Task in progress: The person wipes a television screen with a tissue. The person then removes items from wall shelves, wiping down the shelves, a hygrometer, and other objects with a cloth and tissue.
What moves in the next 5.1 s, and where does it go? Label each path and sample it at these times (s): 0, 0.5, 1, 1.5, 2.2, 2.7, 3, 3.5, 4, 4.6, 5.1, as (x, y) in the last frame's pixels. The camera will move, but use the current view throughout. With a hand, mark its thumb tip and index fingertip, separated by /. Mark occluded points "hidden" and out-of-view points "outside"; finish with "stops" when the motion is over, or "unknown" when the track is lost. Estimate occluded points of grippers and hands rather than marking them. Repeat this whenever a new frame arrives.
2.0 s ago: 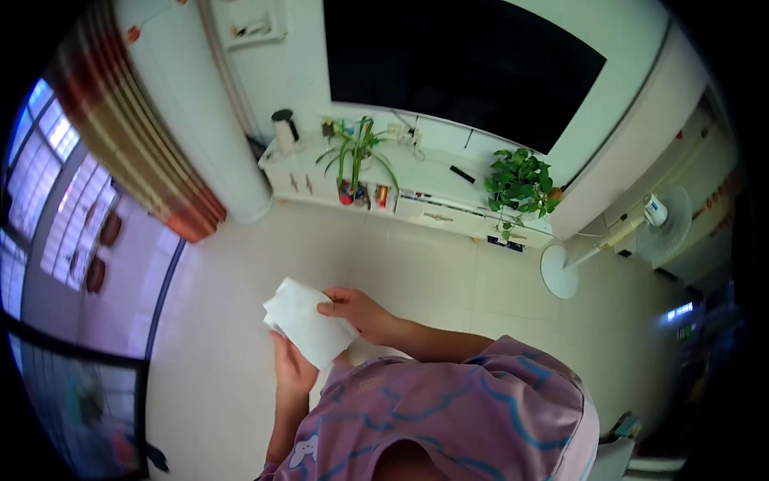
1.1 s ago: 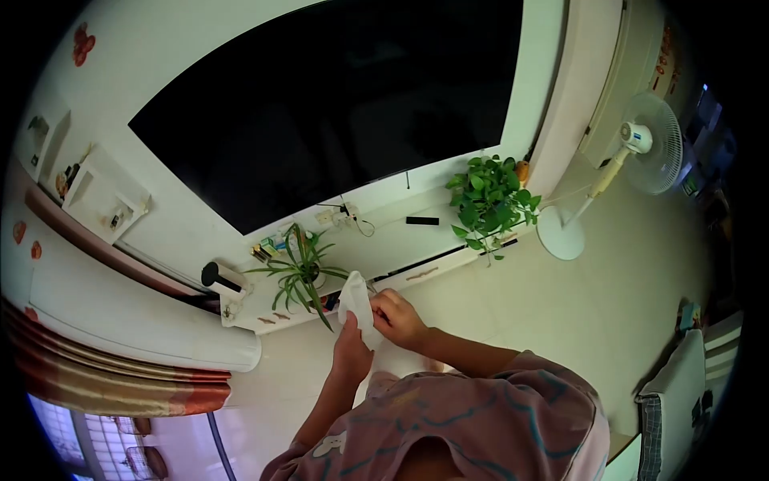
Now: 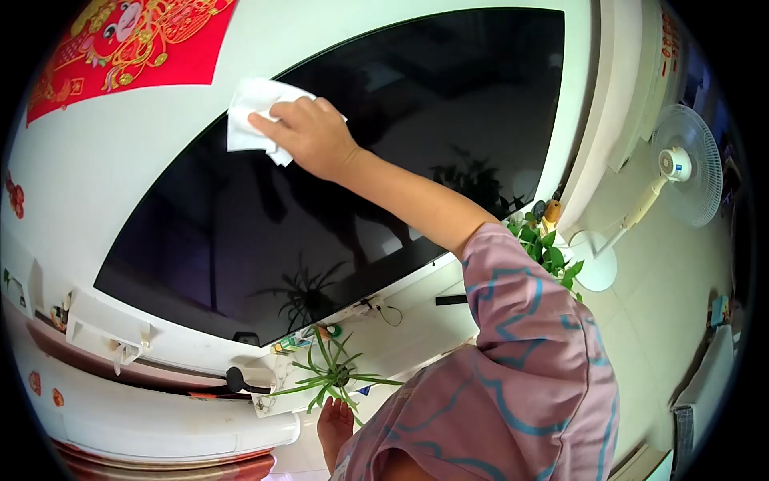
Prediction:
white tissue: (262, 117) (330, 73) (495, 27) (522, 34) (349, 100) (544, 21) (554, 23) (534, 21) (505, 38) (329, 172) (540, 72)
left hand: (327, 406)/(329, 398) (359, 369)/(359, 362) (372, 352)/(373, 345) (369, 356)/(371, 349) (366, 358)/(367, 352) (385, 341)/(385, 334) (388, 335)/(389, 328) (389, 332)/(391, 326) (381, 356)/(382, 350) (377, 364)/(378, 358) (396, 343)/(397, 336)
right hand: (281, 136)/(260, 118) (350, 85)/(332, 68) (502, 33)/(501, 17) (524, 38)/(530, 34) (363, 109)/(346, 99) (549, 26)/(551, 17) (561, 32)/(564, 23) (536, 29)/(539, 14) (503, 49)/(509, 38) (349, 180)/(337, 174) (536, 83)/(542, 72)

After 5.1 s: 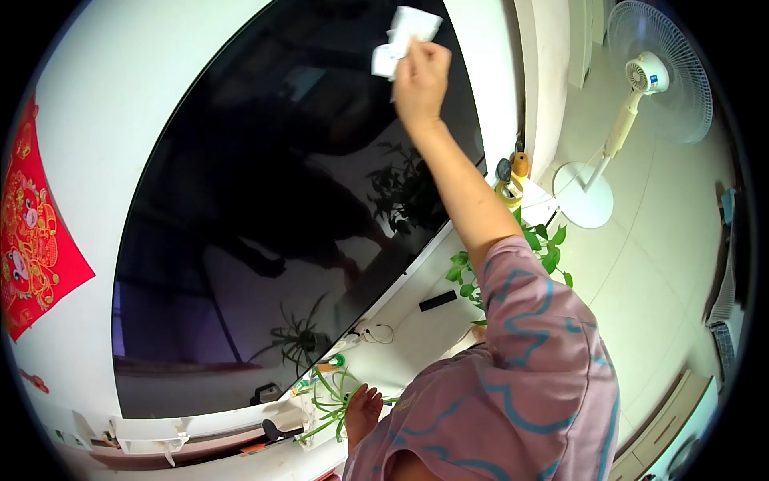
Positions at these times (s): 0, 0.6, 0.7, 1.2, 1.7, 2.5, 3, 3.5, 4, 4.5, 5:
white tissue: (405, 40) (348, 100) (283, 155) (254, 312) (427, 77) (460, 94) (440, 40) (462, 119) (470, 167) (480, 137) (470, 177)
left hand: (362, 396)/(364, 387) (358, 414)/(360, 407) (354, 418)/(356, 411) (357, 427)/(358, 420) (375, 396)/(378, 389) (376, 386)/(379, 380) (375, 384)/(378, 376) (383, 384)/(385, 378) stops
right hand: (407, 57)/(408, 38) (352, 114)/(352, 97) (296, 168)/(286, 151) (275, 312)/(266, 312) (426, 92)/(427, 75) (463, 103)/(469, 89) (455, 44)/(453, 36) (450, 24)/(450, 12) (477, 164)/(476, 166) (475, 145)/(479, 136) (473, 177)/(471, 178)

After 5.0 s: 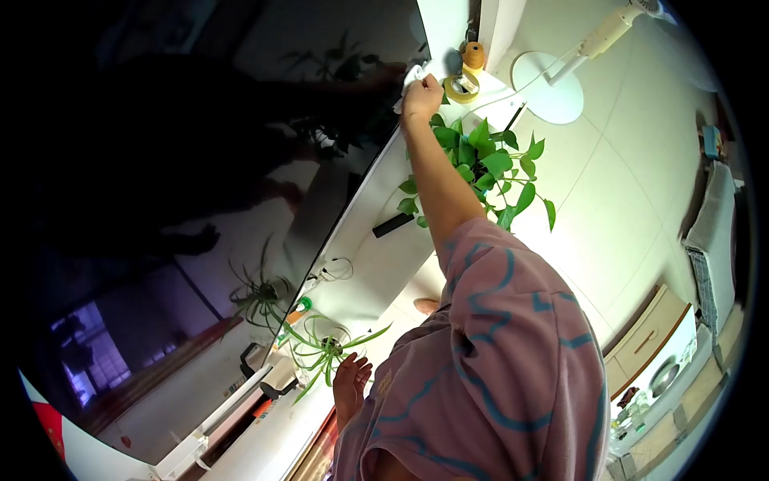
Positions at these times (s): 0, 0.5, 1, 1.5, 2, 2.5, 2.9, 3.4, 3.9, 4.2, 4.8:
white tissue: (412, 83) (49, 114) (408, 62) (396, 65) (100, 150) (405, 115) (308, 109) (106, 360) (324, 146) (91, 232) (136, 464)
left hand: (352, 364)/(354, 356) (350, 362)/(352, 352) (356, 370)/(359, 362) (360, 367)/(362, 359) (355, 365)/(357, 355) (366, 385)/(366, 377) (367, 384)/(367, 375) (357, 384)/(358, 374) (368, 387)/(371, 377) (368, 386)/(370, 377) (356, 419)/(356, 413)
right hand: (416, 83)/(413, 84) (73, 124)/(47, 127) (402, 73)/(408, 60) (386, 79)/(386, 76) (138, 175)/(117, 167) (396, 124)/(400, 112) (298, 131)/(306, 108) (124, 360)/(124, 354) (318, 154)/(317, 125) (109, 253)/(85, 215) (138, 458)/(135, 471)

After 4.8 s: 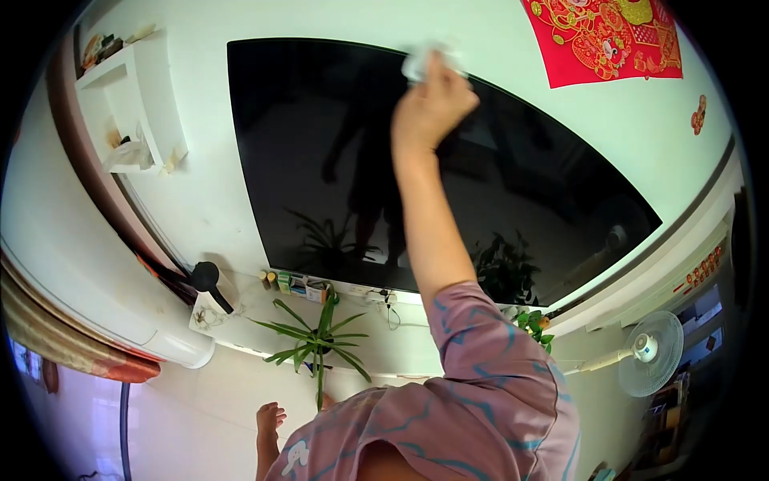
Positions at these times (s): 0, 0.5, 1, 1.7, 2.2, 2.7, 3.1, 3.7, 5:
white tissue: (433, 64) (364, 73) (543, 153) (233, 180) (207, 256) (219, 331) (222, 355) (253, 416) outside
left hand: (275, 408)/(277, 404) (283, 427)/(282, 421) (268, 420)/(271, 416) (240, 439)/(242, 434) (212, 403)/(216, 399) (167, 340)/(184, 326) (182, 366)/(178, 346) (219, 419)/(205, 402) unknown
right hand: (433, 79)/(434, 50) (375, 81)/(379, 99) (533, 163)/(550, 150) (244, 191)/(231, 184) (184, 257)/(179, 255) (196, 316)/(189, 325) (190, 334)/(181, 348) (209, 401)/(211, 409) unknown

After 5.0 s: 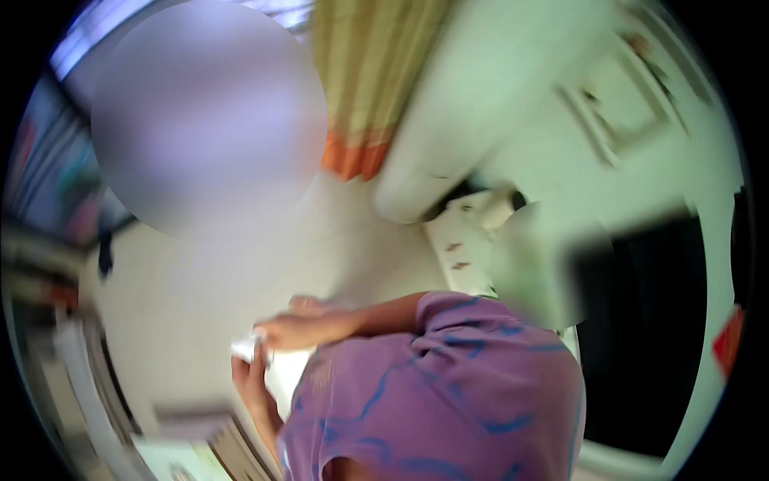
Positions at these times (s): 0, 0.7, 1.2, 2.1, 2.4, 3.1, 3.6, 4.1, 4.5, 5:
white tissue: (249, 349) (217, 390) (198, 450) (190, 469) (190, 469) (190, 469) (190, 469) hidden hidden hidden
dark brown cloth: hidden hidden outside outside outside outside outside (249, 409) (317, 310) (373, 269)
left hand: (256, 346)/(253, 339) (185, 435)/(188, 428) outside outside outside outside outside (230, 396)/(243, 415) (263, 277)/(300, 271) (374, 225)/(372, 197)
right hand: (268, 347)/(261, 338) (188, 419)/(192, 419) outside (174, 466)/(176, 460) (192, 445)/(193, 439) outside outside (251, 461)/(274, 445) (289, 386)/(315, 368) (403, 315)/(416, 299)

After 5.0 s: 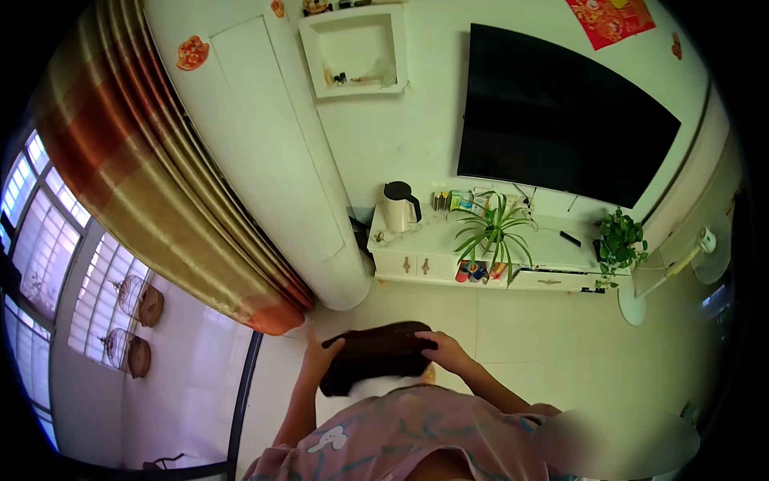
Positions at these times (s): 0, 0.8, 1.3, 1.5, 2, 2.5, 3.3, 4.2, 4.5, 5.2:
dark brown cloth: (377, 355) (362, 224) (350, 186) (353, 183) (355, 185) (356, 190) (408, 150) (434, 195) (427, 187) (391, 132)
crumpled clear plastic bag: (381, 72) (381, 72) (379, 74) (371, 65) (424, 172) (438, 206) hidden hidden hidden hidden
left hand: (340, 341)/(319, 328) (338, 204)/(360, 206) (335, 170)/(352, 174) (337, 169)/(352, 172) (343, 173)/(354, 178) (341, 179)/(351, 182) (355, 112)/(353, 115) (337, 87)/(331, 85) (342, 81)/(335, 82) (349, 106)/(351, 108)
right hand: (424, 352)/(417, 335) (383, 140)/(389, 135) (388, 72)/(382, 58) (386, 57)/(387, 56) (433, 167)/(428, 163) (443, 202)/(439, 196) (407, 150)/(409, 149) (437, 194)/(449, 196) (432, 190)/(433, 190) (370, 75)/(367, 72)

